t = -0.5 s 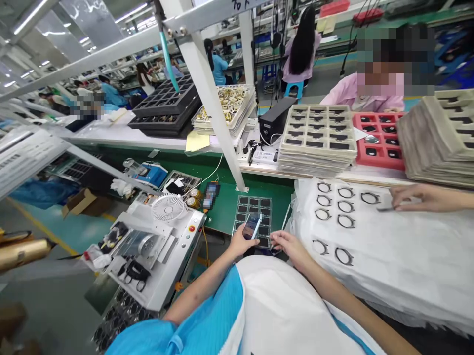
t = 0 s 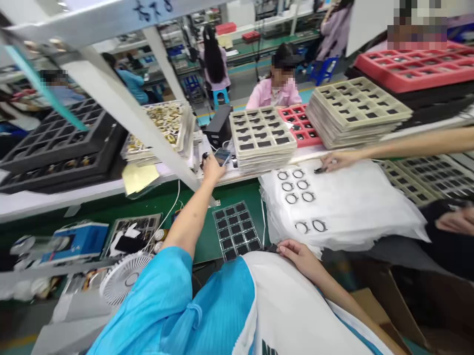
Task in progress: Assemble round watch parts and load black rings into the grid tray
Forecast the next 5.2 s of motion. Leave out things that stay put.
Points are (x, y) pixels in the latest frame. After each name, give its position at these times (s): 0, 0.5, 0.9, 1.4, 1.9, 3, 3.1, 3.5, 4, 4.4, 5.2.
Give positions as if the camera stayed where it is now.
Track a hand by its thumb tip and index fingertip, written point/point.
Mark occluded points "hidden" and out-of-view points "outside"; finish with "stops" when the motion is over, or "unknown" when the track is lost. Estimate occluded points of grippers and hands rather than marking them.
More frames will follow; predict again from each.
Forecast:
black watch ring: (291, 198) (291, 198) (291, 198) (295, 198) hidden hidden (227, 225) (221, 223) hidden hidden (223, 224)
black watch ring: (308, 196) (308, 196) (308, 196) (306, 197) hidden hidden (237, 218) stops
black watch ring: (287, 186) (287, 186) (287, 186) (287, 186) (290, 187) (222, 218) stops
black watch ring: (302, 184) (302, 184) (302, 184) (302, 184) (302, 186) (232, 213) stops
black watch ring: (298, 174) (298, 174) (298, 174) (298, 174) (298, 174) (298, 174) (298, 174) (298, 174) (301, 173) (317, 183) hidden
left hand: (224, 169)/(214, 158) (224, 163)/(218, 151) (281, 201)/(280, 198) (294, 201)/(293, 202) (290, 192)/(289, 193) (227, 224)/(228, 225) (229, 228)/(230, 229) (222, 230)/(224, 225) (287, 182)/(286, 179) (285, 180)/(284, 179) (310, 236)/(309, 237)
right hand: (278, 248)/(277, 250) (284, 248)/(284, 250) (317, 206)/(312, 206) (309, 198)/(309, 199) (303, 191)/(301, 190) (235, 216)/(234, 218) (237, 220)/(236, 222) (239, 211)/(236, 210) (303, 181)/(299, 180) (312, 188)/(313, 188) (328, 232)/(329, 234)

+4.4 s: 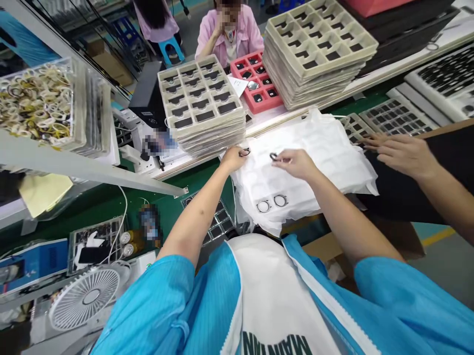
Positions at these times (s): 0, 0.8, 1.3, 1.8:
black watch ring: (263, 206) (267, 207) (269, 207) (199, 223)
black watch ring: (280, 200) (285, 202) (282, 202) (212, 232)
left hand: (244, 158)/(245, 156) (271, 213)/(271, 213) (267, 212)/(268, 213) (200, 226)/(202, 226)
right hand: (270, 163)/(273, 162) (288, 205)/(289, 206) (290, 204)/(290, 205) (214, 232)/(216, 234)

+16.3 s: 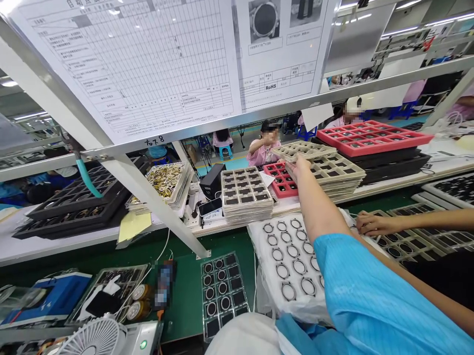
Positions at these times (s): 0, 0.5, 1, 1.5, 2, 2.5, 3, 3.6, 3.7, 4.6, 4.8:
beige compartment tray: (302, 152) (299, 147) (288, 147) hidden hidden hidden hidden hidden hidden hidden hidden
black watch ring: (281, 226) (281, 226) (281, 226) (283, 226) (282, 225) (283, 222) (281, 224) (296, 232) (294, 235) hidden hidden
black watch ring: (272, 240) (272, 240) (272, 240) (272, 240) (272, 240) (272, 240) (272, 240) (272, 240) (272, 240) (273, 239) (236, 250)
right hand: (295, 154)/(295, 154) (293, 156)/(290, 156) (300, 224)/(302, 225) (286, 233)/(285, 231) (282, 229)/(280, 230) (286, 225)/(283, 228) (280, 228)/(280, 225) (295, 235)/(294, 236) (292, 237)/(291, 238) (291, 237)/(291, 239) (286, 245)/(285, 246)

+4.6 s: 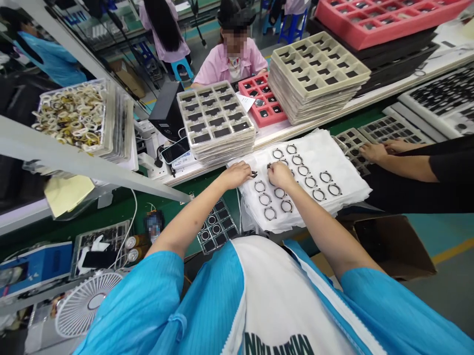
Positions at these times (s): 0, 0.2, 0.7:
black watch ring: (253, 175) (214, 192) hidden
black watch ring: (270, 169) (267, 172) (215, 199)
left hand: (252, 179)/(250, 180) (215, 194)/(216, 197) (218, 226)/(217, 228)
right hand: (270, 169)/(269, 170) (265, 177)/(263, 179) (217, 202)/(216, 203)

